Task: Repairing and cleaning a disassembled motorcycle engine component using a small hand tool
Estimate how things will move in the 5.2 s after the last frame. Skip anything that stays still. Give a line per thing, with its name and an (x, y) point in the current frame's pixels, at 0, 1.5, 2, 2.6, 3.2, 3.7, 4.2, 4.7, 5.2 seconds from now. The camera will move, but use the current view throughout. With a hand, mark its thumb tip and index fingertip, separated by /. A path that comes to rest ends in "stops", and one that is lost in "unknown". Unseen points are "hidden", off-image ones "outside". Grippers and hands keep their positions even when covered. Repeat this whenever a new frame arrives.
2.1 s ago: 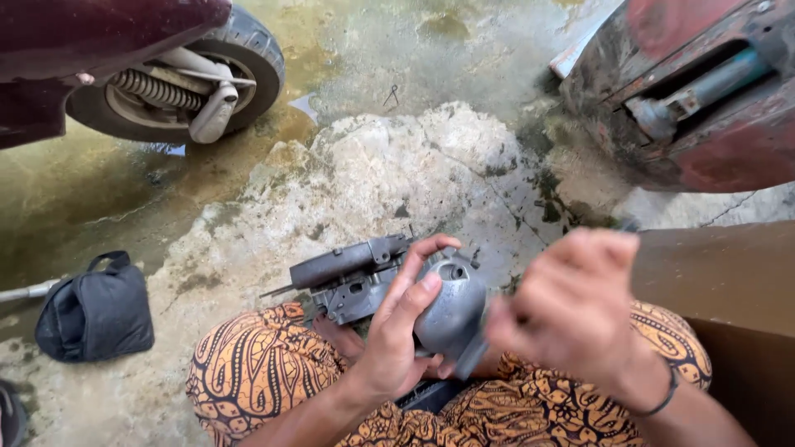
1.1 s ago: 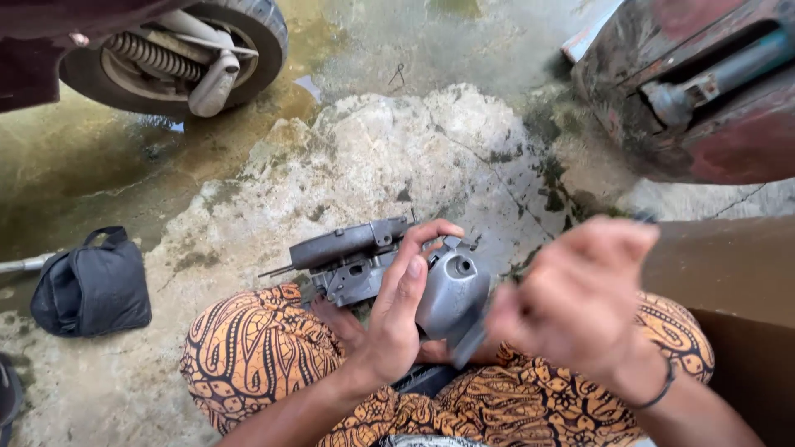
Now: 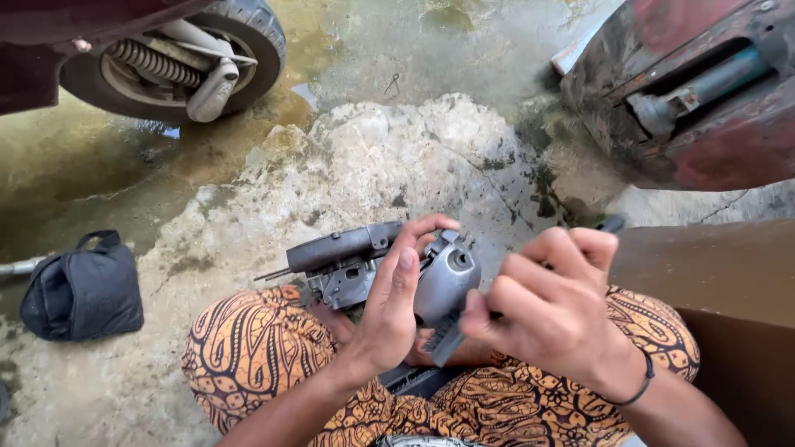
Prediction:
gray domed metal engine part: (446, 283) (412, 270) (398, 266) (426, 255) (436, 239) (415, 237) (395, 227) (414, 237) (418, 239)
small black cleaning brush: (457, 328) (513, 245) (507, 260) (523, 280) (483, 242) (469, 243) (435, 252) (451, 238) (451, 242)
left hand: (407, 254)/(457, 230) (402, 275)/(422, 210) (371, 241)/(417, 234) (400, 219)/(448, 224) (418, 211)/(435, 207) (395, 216)/(406, 204) (363, 199)/(400, 182) (387, 210)/(419, 194) (387, 210)/(427, 197)
right hand: (473, 283)/(518, 312) (521, 258)/(515, 238) (514, 271)/(505, 253) (560, 308)/(545, 270) (496, 255)/(516, 231) (483, 255)/(503, 239) (475, 253)/(458, 247) (507, 223)/(472, 228) (500, 224)/(469, 234)

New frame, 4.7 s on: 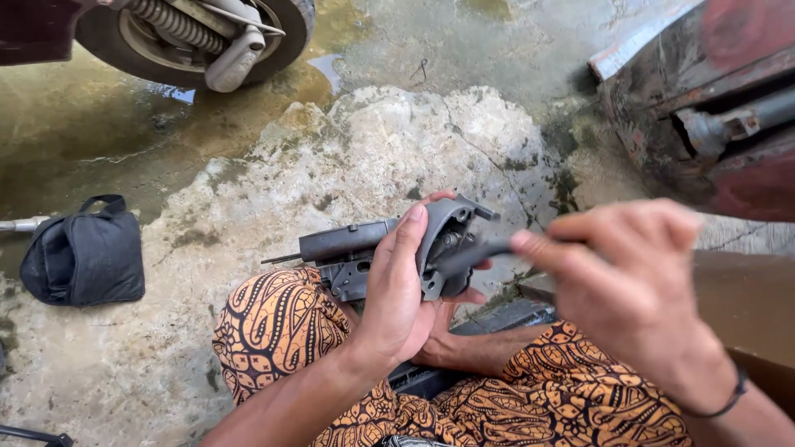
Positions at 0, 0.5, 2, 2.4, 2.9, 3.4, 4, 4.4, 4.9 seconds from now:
gray domed metal engine part: (446, 242) (450, 244) (477, 271) stops
small black cleaning brush: (489, 248) (489, 252) (506, 289) (527, 258) (516, 269) (511, 273) (525, 262) (540, 249) (497, 291)
left hand: (421, 211)/(454, 197) (422, 211)/(463, 201) (461, 235)/(499, 235) (458, 233)/(493, 230) stops
right hand: (554, 238)/(515, 239) (545, 238)/(510, 245) (508, 303)/(557, 284) (529, 268)/(578, 250) (510, 290)/(564, 263) (499, 292)/(552, 269) (522, 272)/(571, 257) (537, 256)/(580, 246) (496, 300)/(551, 288)

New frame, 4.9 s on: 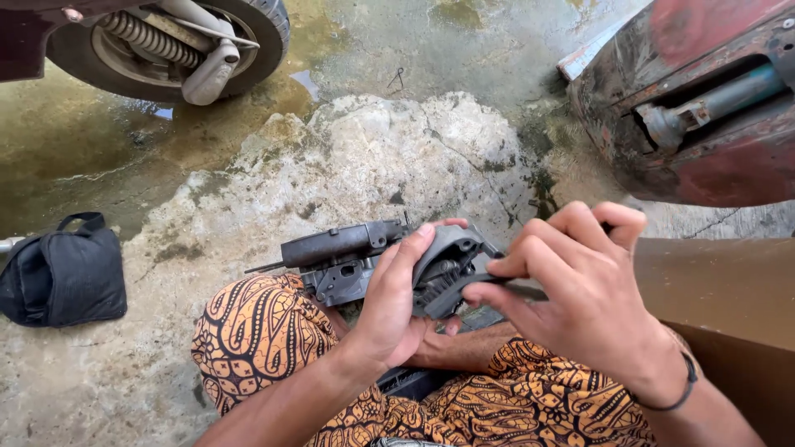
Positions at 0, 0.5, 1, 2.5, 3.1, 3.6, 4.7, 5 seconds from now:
gray domed metal engine part: (447, 263) (450, 261) (425, 242) (411, 238) stops
small black cleaning brush: (467, 282) (481, 276) (463, 280) (461, 269) (471, 260) (463, 265) (477, 254) (458, 270)
left hand: (428, 229)/(465, 228) (430, 230)/(465, 220) (409, 227)/(417, 205) (397, 226)/(397, 202) stops
right hand: (465, 290)/(518, 277) (481, 285)/(531, 269) (471, 291)/(509, 296) (472, 294)/(499, 295) (480, 277)/(507, 275) (474, 286)/(501, 284) (479, 282)/(505, 278) (472, 291)/(506, 288)

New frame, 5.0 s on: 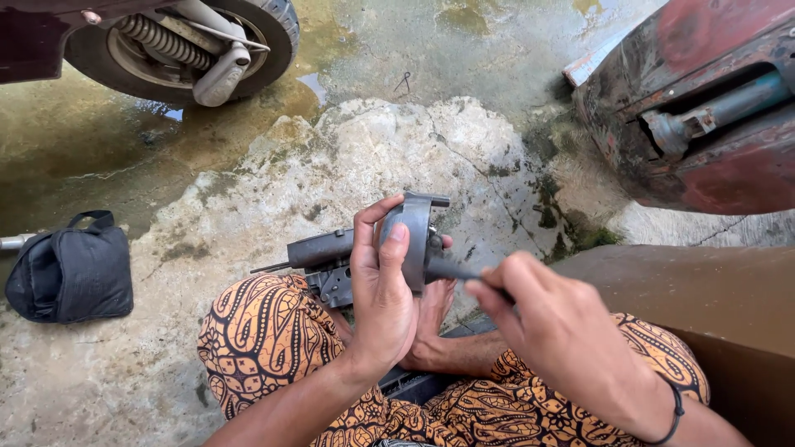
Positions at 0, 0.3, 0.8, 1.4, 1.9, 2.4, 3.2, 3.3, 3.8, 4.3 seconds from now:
gray domed metal engine part: (415, 238) (415, 238) (420, 240) (420, 241) (428, 247) (431, 250) (435, 254) (435, 254) (448, 264) (449, 265)
small black cleaning brush: (462, 273) (472, 263) (471, 263) (475, 260) (480, 257) (470, 264) (462, 285) (469, 268) (470, 290) (487, 267)
left hand: (397, 225)/(399, 205) (396, 224)/(399, 202) (401, 223)/(408, 202) (398, 224)/(408, 203) (405, 220)/(425, 206) (405, 221)/(427, 209) (408, 221)/(435, 211) (411, 222)/(439, 211) (433, 232)/(463, 225) (434, 230)/(462, 228)
right hand: (475, 294)/(509, 292) (482, 283)/(509, 285) (481, 282)/(514, 287) (485, 280)/(517, 283) (480, 266)/(517, 269) (474, 272)/(503, 271) (466, 291)/(494, 287) (473, 271)/(501, 273) (465, 295)/(508, 295) (483, 279)/(525, 262)

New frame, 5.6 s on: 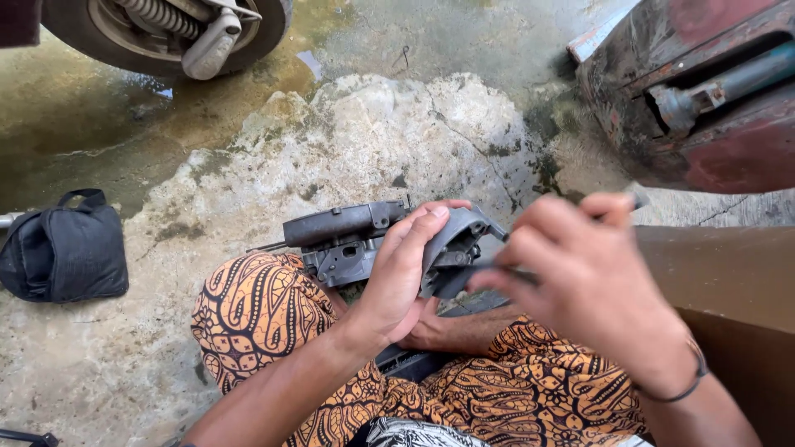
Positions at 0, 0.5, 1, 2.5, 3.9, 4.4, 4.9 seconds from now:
gray domed metal engine part: (453, 246) (453, 247) (459, 247) (450, 253) (438, 227) (425, 221) (402, 214)
small black cleaning brush: (472, 269) (481, 262) (473, 268) (506, 227) (536, 207) (464, 249) (461, 265)
left hand: (442, 213)/(466, 207) (440, 210)/(467, 206) (439, 209)/(464, 204) (442, 213)/(469, 205) (427, 204)/(441, 186) (421, 203)/(423, 182) (389, 205)/(381, 182)
right hand: (468, 286)/(512, 266) (473, 279)/(513, 254) (465, 288)/(505, 260) (486, 324)/(507, 211) (546, 221)/(544, 197) (499, 268)/(476, 245) (461, 292)/(470, 244)

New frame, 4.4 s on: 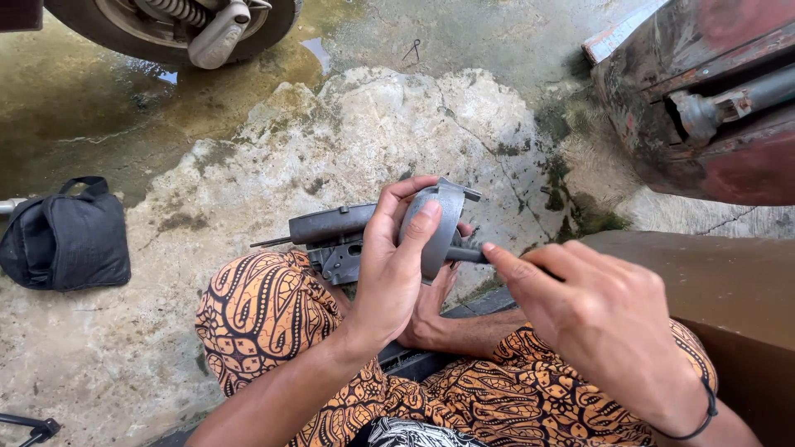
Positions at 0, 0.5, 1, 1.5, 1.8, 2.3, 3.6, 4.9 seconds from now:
gray domed metal engine part: (437, 226) (414, 218) (421, 216) (400, 225) (391, 222) (397, 220) (387, 215) (448, 241)
small black cleaning brush: (477, 256) (473, 271) (462, 254) (441, 241) (431, 254) (435, 234) (423, 266) (523, 223)
left hand: (434, 207)/(436, 185) (401, 208)/(392, 184) (430, 215)/(413, 176) (411, 231)/(391, 185) (400, 230)/(381, 187) (404, 230)/(387, 181) (385, 224)/(371, 177) (403, 183)/(447, 184)
right hand: (513, 277)/(489, 252) (471, 299)/(482, 250) (461, 289)/(469, 284) (439, 267)/(447, 273) (427, 287)/(436, 293) (433, 259)/(437, 264) (424, 301)/(433, 312) (517, 238)/(525, 215)

